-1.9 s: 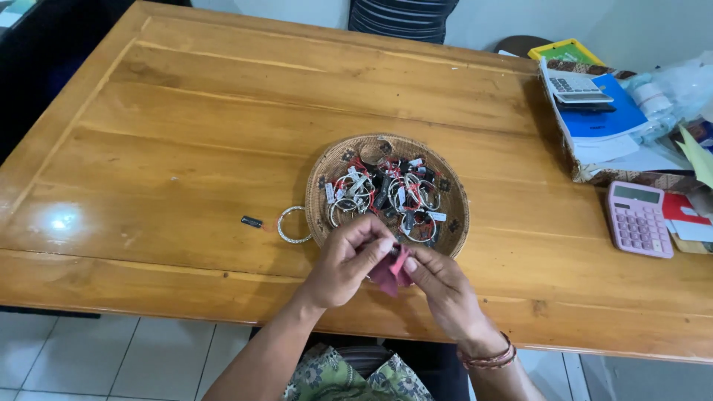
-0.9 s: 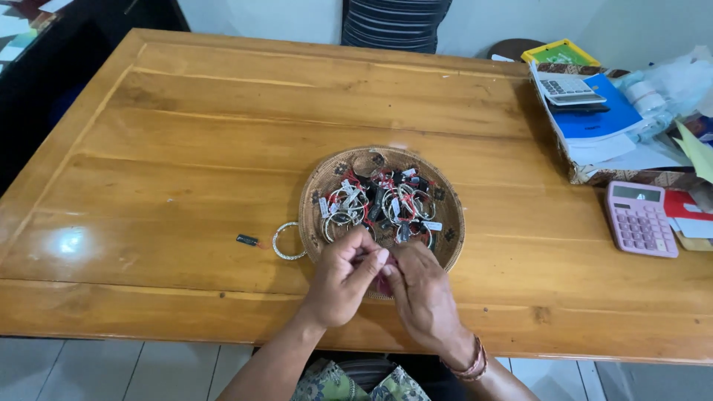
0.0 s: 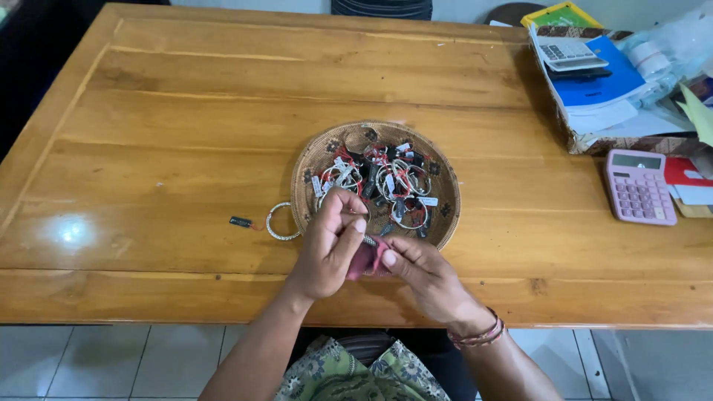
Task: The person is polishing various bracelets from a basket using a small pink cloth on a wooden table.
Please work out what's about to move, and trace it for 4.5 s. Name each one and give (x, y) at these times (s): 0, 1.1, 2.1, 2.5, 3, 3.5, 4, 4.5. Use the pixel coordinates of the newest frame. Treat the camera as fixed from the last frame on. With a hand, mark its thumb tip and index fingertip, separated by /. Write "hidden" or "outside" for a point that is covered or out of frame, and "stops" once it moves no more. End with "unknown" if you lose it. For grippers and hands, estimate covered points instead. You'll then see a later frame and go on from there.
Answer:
small pink polishing cloth: (369, 258) (395, 271) (378, 234) (386, 258) (380, 258) (389, 283) (379, 264) (374, 270)
textured silver bracelet with tags: (367, 238) (379, 249) (362, 239) (374, 239) (377, 240) (383, 249) (375, 242) (374, 245)
left hand: (355, 220)/(362, 213) (379, 229)/(382, 248) (353, 209)/(365, 216) (370, 221)/(364, 248) (376, 224)/(367, 250) (385, 236)/(385, 260) (376, 225)/(377, 247) (371, 224)/(374, 248)
right hand: (384, 251)/(374, 270) (402, 240)/(390, 274) (402, 252)/(390, 218) (398, 242)/(392, 267) (392, 252)/(387, 266) (385, 243)/(386, 277) (389, 252)/(385, 255) (394, 254)/(382, 266)

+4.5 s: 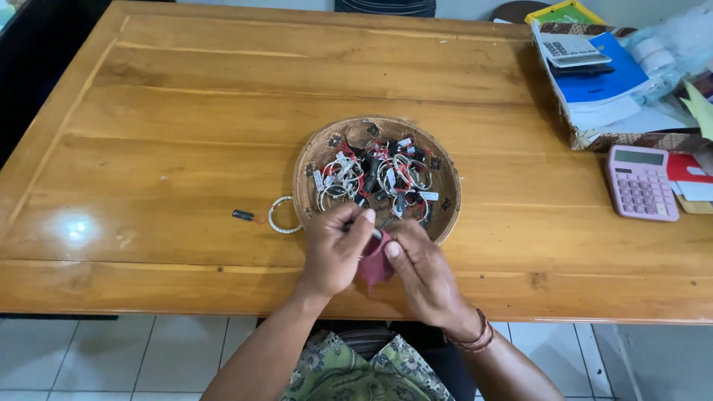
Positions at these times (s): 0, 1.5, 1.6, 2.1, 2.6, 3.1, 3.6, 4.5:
small pink polishing cloth: (374, 262) (382, 249) (390, 239) (384, 259) (392, 264) (386, 267) (393, 267) (401, 269)
textured silver bracelet with tags: (374, 237) (378, 231) (383, 232) (371, 235) (383, 241) (382, 240) (383, 241) (379, 259)
left hand: (371, 216)/(374, 240) (373, 211)/(379, 240) (385, 220)/(392, 243) (357, 206)/(368, 234) (382, 218)/(377, 249) (388, 218)/(378, 244) (381, 219)/(374, 246) (380, 248)/(369, 265)
right hand: (394, 245)/(382, 258) (393, 244)/(391, 241) (395, 239)/(390, 242) (386, 245)/(372, 267) (405, 240)/(396, 272) (395, 241)/(387, 273) (407, 247)/(389, 262) (411, 239)/(399, 270)

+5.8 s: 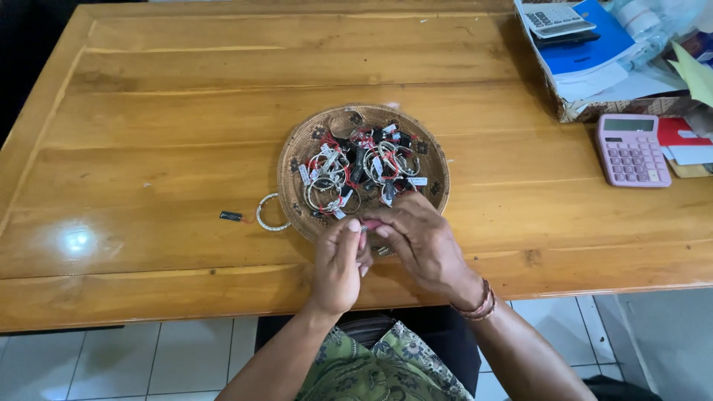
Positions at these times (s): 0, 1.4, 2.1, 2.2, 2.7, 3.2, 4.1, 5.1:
small pink polishing cloth: (370, 227) (390, 262) (374, 271) (374, 270) (369, 269) (373, 278) (378, 261) (383, 256)
left hand: (352, 225)/(369, 246) (357, 226)/(360, 258) (368, 236)/(364, 263) (368, 234)/(363, 264) (366, 229)/(369, 262) (364, 232)/(358, 268) (352, 223)/(356, 263) (351, 221)/(365, 246)
right hand: (380, 225)/(369, 215) (385, 234)/(387, 265) (388, 248)/(377, 258) (383, 246)/(381, 260) (385, 237)/(378, 262) (376, 243)/(376, 279) (388, 246)/(378, 247) (393, 224)/(380, 249)

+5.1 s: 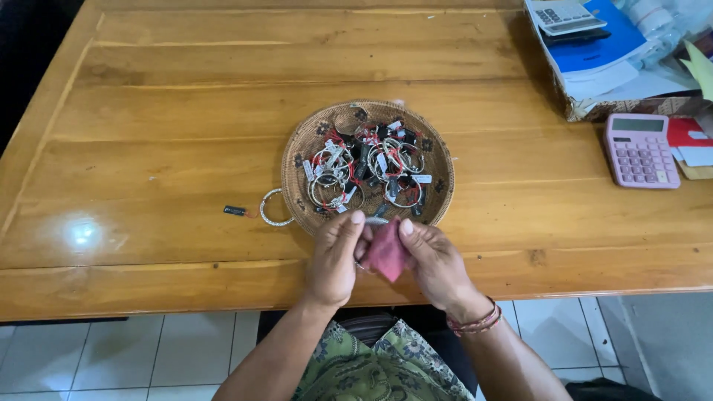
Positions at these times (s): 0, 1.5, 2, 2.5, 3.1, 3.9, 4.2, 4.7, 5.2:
small pink polishing cloth: (385, 251) (379, 267) (377, 281) (371, 258) (370, 275) (394, 222) (371, 241) (404, 203) (394, 230)
textured silver bracelet with tags: (370, 234) (370, 238) (374, 247) (368, 240) (368, 247) (392, 199) (362, 202) (367, 204) (381, 205)
left hand: (354, 216)/(368, 241) (361, 223)/(349, 250) (374, 243)/(362, 267) (355, 223)/(347, 257) (358, 224)/(356, 257) (347, 192)/(335, 162) (354, 215)/(367, 223) (364, 225)/(377, 220) (397, 239)/(395, 229)
right hand: (396, 219)/(383, 245) (386, 252)/(382, 272) (380, 251)/(379, 277) (386, 247)/(384, 250) (383, 257)/(373, 268) (388, 225)/(393, 232) (369, 245)/(370, 224) (406, 210)/(412, 202) (397, 229)/(385, 230)

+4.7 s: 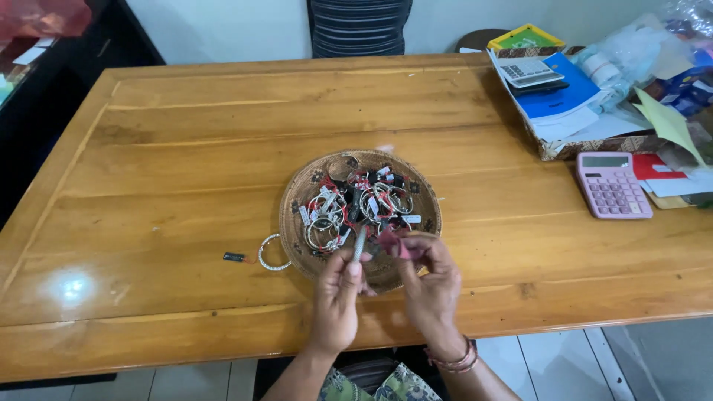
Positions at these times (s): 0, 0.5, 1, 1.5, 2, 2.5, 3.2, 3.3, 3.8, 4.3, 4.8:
small pink polishing cloth: (394, 244) (386, 271) (382, 253) (378, 275) (364, 263) (365, 263) (367, 262) (367, 262) (374, 263) (366, 274) (363, 282)
textured silver bracelet with tags: (360, 247) (373, 248) (367, 237) (371, 275) (371, 287) (366, 291) (366, 296) (363, 287) (359, 274) (361, 286) (359, 295)
left hand: (357, 267)/(370, 261) (389, 279)/(387, 270) (383, 274)/(383, 256) (358, 257)/(364, 261) (359, 267)/(360, 276) (354, 269)/(355, 279) (360, 274)/(355, 283) (355, 273)/(353, 283) (343, 267)/(348, 273) (364, 280)/(357, 273) (355, 278)/(356, 292)
right hand: (396, 250)/(402, 243) (389, 269)/(378, 271) (390, 246)/(376, 250) (380, 257)/(375, 283) (365, 268)/(366, 261) (361, 272)/(365, 268) (358, 277)/(360, 269) (368, 276)/(368, 273) (370, 273)/(369, 280) (365, 279)/(361, 269) (363, 283)/(372, 285)

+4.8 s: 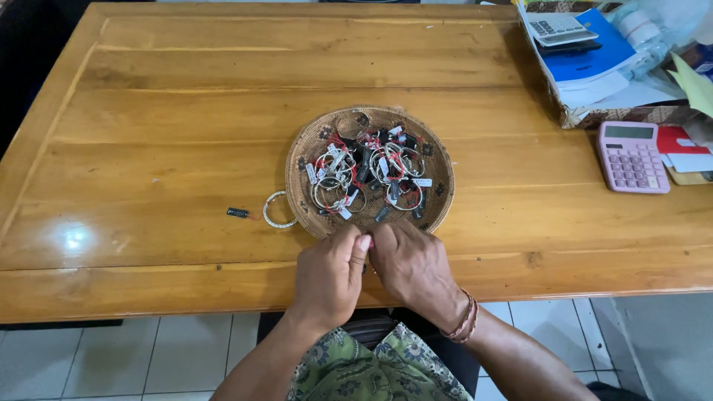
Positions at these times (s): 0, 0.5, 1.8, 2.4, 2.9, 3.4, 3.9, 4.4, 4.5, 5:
small pink polishing cloth: (371, 243) (363, 248) hidden (406, 218) (389, 206) (386, 217) (381, 218) (381, 219) (376, 222) (387, 227)
textured silver bracelet with tags: (368, 255) (358, 265) (390, 250) (366, 224) (367, 216) (364, 214) (359, 223) (370, 226) (370, 237) (381, 250)
left hand: (364, 238)/(364, 253) (353, 249)/(350, 264) (378, 229)/(376, 254) (353, 207)/(358, 229) (378, 209)/(380, 217) (371, 200)/(378, 213) (378, 212)/(380, 222) (363, 209)/(380, 229) (372, 214)/(383, 237) (383, 233)/(379, 252)
right hand: (372, 243)/(380, 246) (362, 254)/(372, 256) (391, 236)/(390, 231) (402, 223)/(394, 197) (396, 215)/(392, 196) (398, 211)/(392, 198) (391, 220)/(388, 207) (385, 223)/(387, 210) (378, 227)/(377, 215) (390, 237)/(393, 252)

